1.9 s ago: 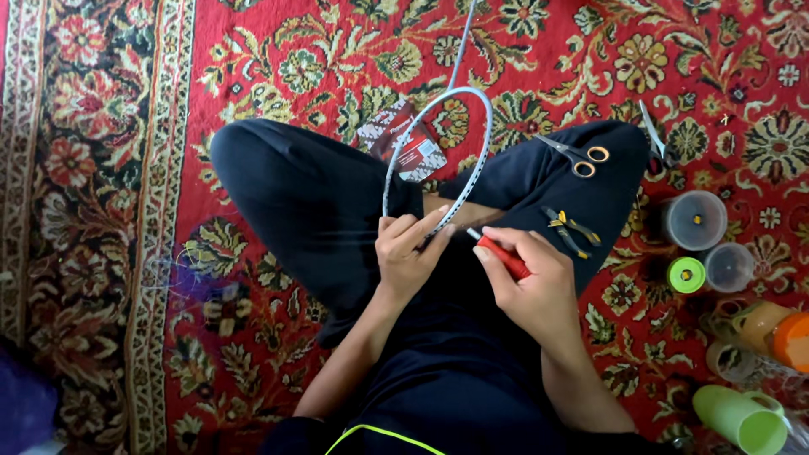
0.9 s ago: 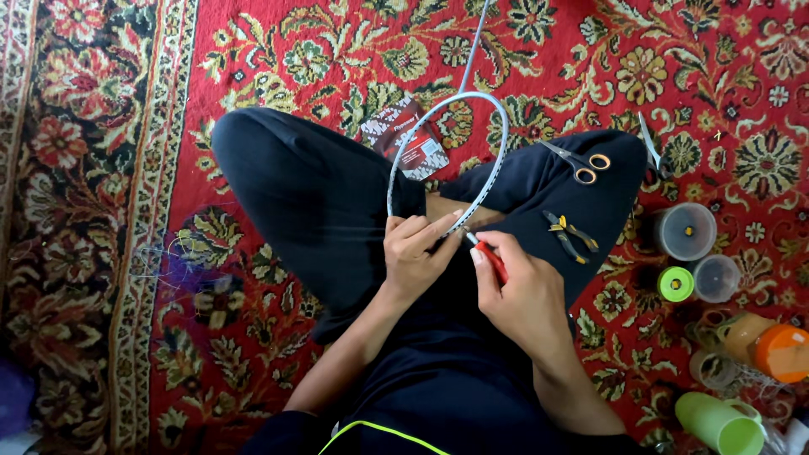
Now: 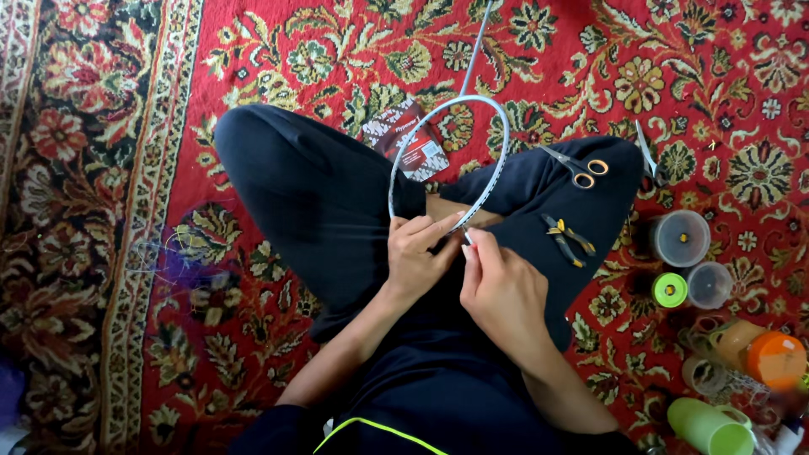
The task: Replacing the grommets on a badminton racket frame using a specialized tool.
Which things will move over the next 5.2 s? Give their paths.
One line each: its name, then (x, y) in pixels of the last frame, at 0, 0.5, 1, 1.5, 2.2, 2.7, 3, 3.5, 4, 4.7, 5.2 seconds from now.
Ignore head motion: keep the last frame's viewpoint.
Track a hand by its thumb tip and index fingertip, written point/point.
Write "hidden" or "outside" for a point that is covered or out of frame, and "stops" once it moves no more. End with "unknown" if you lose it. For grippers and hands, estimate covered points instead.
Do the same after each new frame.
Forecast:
white badminton racket with blue grip: (463, 97) (461, 92) (463, 96) (466, 100) (471, 101) (471, 101) (474, 104) stops
red-handled grommet awl: (475, 249) (478, 247) (485, 244) (472, 246) (499, 249) (489, 249) (486, 251) (478, 241) (495, 248) (482, 240) (502, 245)
left hand: (463, 233)/(463, 217) (452, 225)/(456, 209) (450, 215)/(449, 201) (454, 224)/(460, 216) (461, 219)/(460, 207) (461, 221)/(461, 211) (462, 225)/(466, 217) (458, 220)/(461, 210) (462, 221)/(462, 211) (456, 223)/(462, 211) (459, 210)/(461, 200)
right hand: (471, 249)/(471, 233) (470, 252)/(484, 225) (464, 238)/(469, 225) (469, 245)/(471, 230) (482, 246)/(487, 230) (473, 247)/(482, 219) (474, 248)/(476, 236) (477, 240)/(469, 232) (476, 240)/(479, 229) (471, 236)/(480, 238) (479, 237)/(485, 221)

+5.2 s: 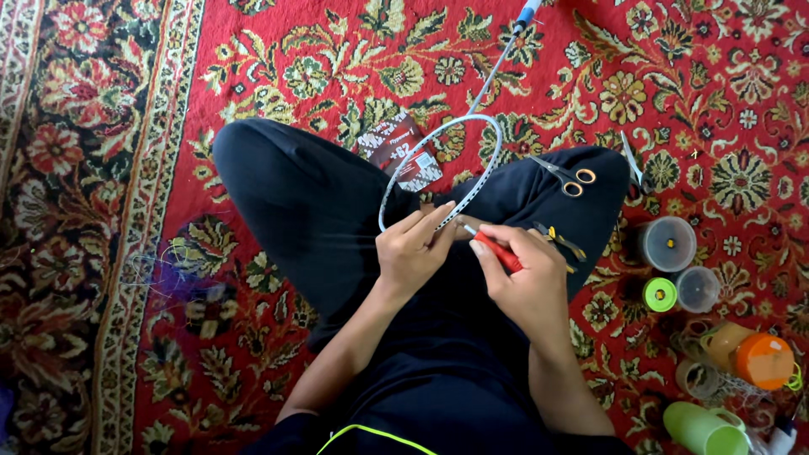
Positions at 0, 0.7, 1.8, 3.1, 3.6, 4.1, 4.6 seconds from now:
white badminton racket with blue grip: (469, 116) (469, 117) (467, 117) (478, 131) (481, 130) (487, 135) (489, 138)
red-handled grommet awl: (494, 249) (479, 247) (470, 241) (481, 252) (477, 248) (507, 254) (495, 249)
left hand: (452, 216)/(454, 206) (454, 218)/(457, 207) (456, 223)/(457, 213) (454, 231)/(460, 222) (455, 233)/(462, 223) (459, 222)/(454, 212) (460, 223)/(459, 217)
right hand: (473, 242)/(478, 227) (468, 243)/(464, 221) (462, 240)/(461, 231) (466, 248)/(475, 238) (471, 243)/(473, 253) (488, 252)/(496, 229) (475, 245)/(481, 230)

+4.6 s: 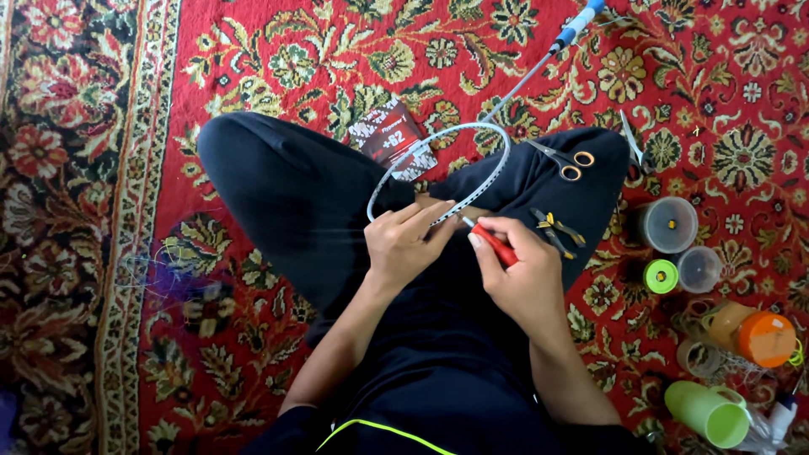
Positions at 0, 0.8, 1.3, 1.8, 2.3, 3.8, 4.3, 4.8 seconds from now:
red-handled grommet awl: (490, 240) (470, 239) (478, 242) (497, 235) (485, 238) (482, 230) (503, 227) (503, 227)
left hand: (454, 213)/(452, 207) (453, 219)/(455, 211) (451, 214)/(452, 199) (458, 211)/(457, 199) (454, 219)/(460, 210) (461, 216)/(469, 203) (451, 201)/(458, 188) (466, 200)/(466, 193)
right hand: (469, 236)/(475, 221) (468, 238)/(466, 223) (464, 246)/(477, 222) (479, 230)/(483, 215) (468, 234)/(477, 224) (478, 229)/(478, 221) (489, 227)/(504, 212) (486, 221)/(493, 208)

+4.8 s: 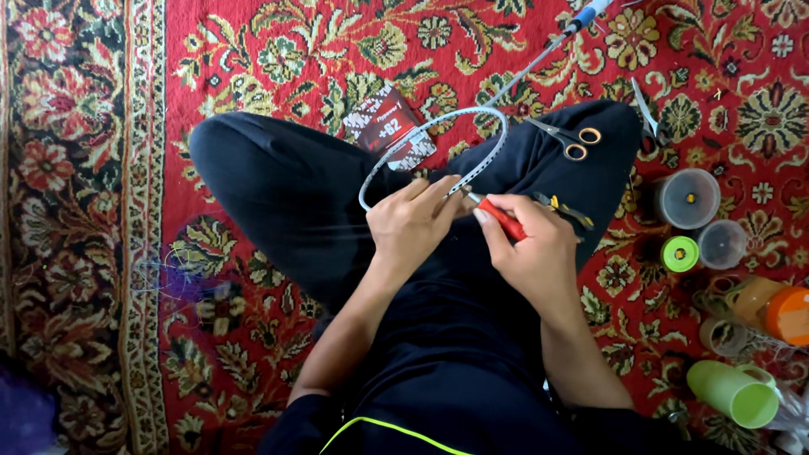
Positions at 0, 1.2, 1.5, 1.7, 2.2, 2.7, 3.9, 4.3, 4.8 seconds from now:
white badminton racket with blue grip: (484, 109) (491, 107) (492, 107) (496, 108) (499, 108) (494, 109) (494, 112) (501, 109) (503, 110)
red-handled grommet awl: (498, 216) (482, 207) (489, 209) (519, 218) (510, 216) (483, 212) (489, 208) (491, 205) (516, 208)
left hand: (458, 190)/(457, 182) (459, 198)/(460, 189) (461, 199)/(463, 181) (472, 200)/(470, 179) (473, 195)/(474, 182) (462, 200)/(470, 191) (469, 198)/(471, 187) (467, 194)/(469, 179) (473, 186)/(476, 171)
right hand: (479, 211)/(486, 197) (473, 211)/(482, 211) (488, 210)/(476, 198) (501, 216)/(504, 193) (493, 215)/(494, 196) (482, 214)/(483, 199) (485, 207)/(484, 203) (485, 207)/(487, 188) (496, 204)/(501, 191)

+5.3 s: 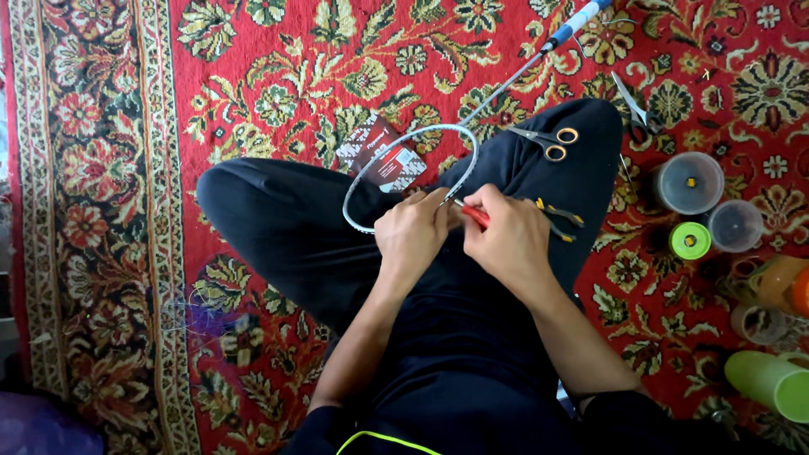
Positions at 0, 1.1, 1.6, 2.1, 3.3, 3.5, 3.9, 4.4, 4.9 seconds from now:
white badminton racket with blue grip: (461, 126) (466, 124) (463, 124) (462, 121) (484, 106) (496, 121) (504, 139) (505, 148) (509, 152)
red-handled grommet awl: (475, 215) (488, 210) (469, 209) (497, 204) (502, 219) (513, 236) (503, 244) (486, 242) (490, 247)
left hand: (446, 205)/(447, 197) (454, 197)/(454, 187) (451, 196)/(447, 192) (453, 188)/(449, 176) (450, 194)/(450, 179) (455, 209)/(454, 193) (470, 214)/(472, 203) (475, 219)/(473, 211) (469, 224)/(468, 215)
right hand: (466, 216)/(472, 205) (475, 209)/(473, 197) (462, 206)/(461, 196) (477, 203)/(477, 187) (492, 217)/(491, 192) (492, 233)/(503, 212) (484, 238)/(490, 223) (483, 242)/(484, 227) (479, 249)/(489, 220)

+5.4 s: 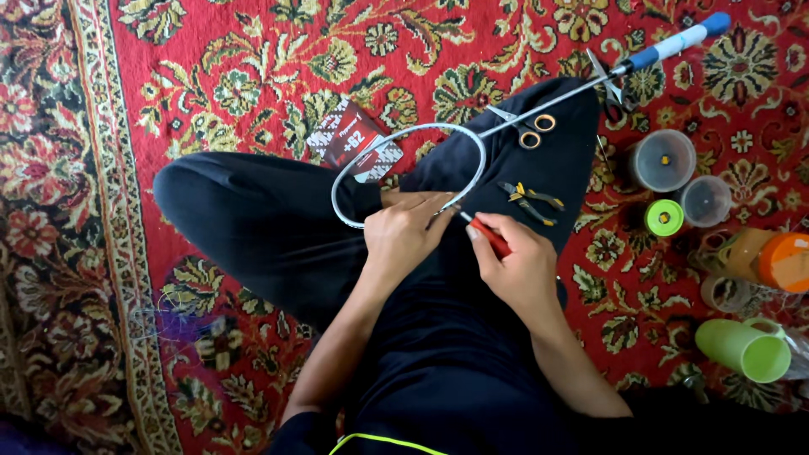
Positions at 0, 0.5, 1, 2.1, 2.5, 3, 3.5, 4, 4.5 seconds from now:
red-handled grommet awl: (487, 234) (472, 239) (476, 239) (469, 234) (493, 230) (474, 232) (474, 227) (488, 229) (464, 220)
left hand: (453, 210)/(455, 193) (444, 216)/(444, 210) (450, 215)/(451, 202) (444, 216)/(444, 204) (450, 207)/(451, 191) (447, 207)/(443, 204) (448, 209)/(453, 194) stops
right hand: (471, 230)/(473, 215) (458, 237)/(468, 227) (469, 238)/(474, 215) (456, 239)/(465, 213) (473, 223)/(477, 211) (458, 227)/(465, 212) (473, 228)/(466, 214) (468, 224)/(470, 208) (459, 220)/(461, 208)

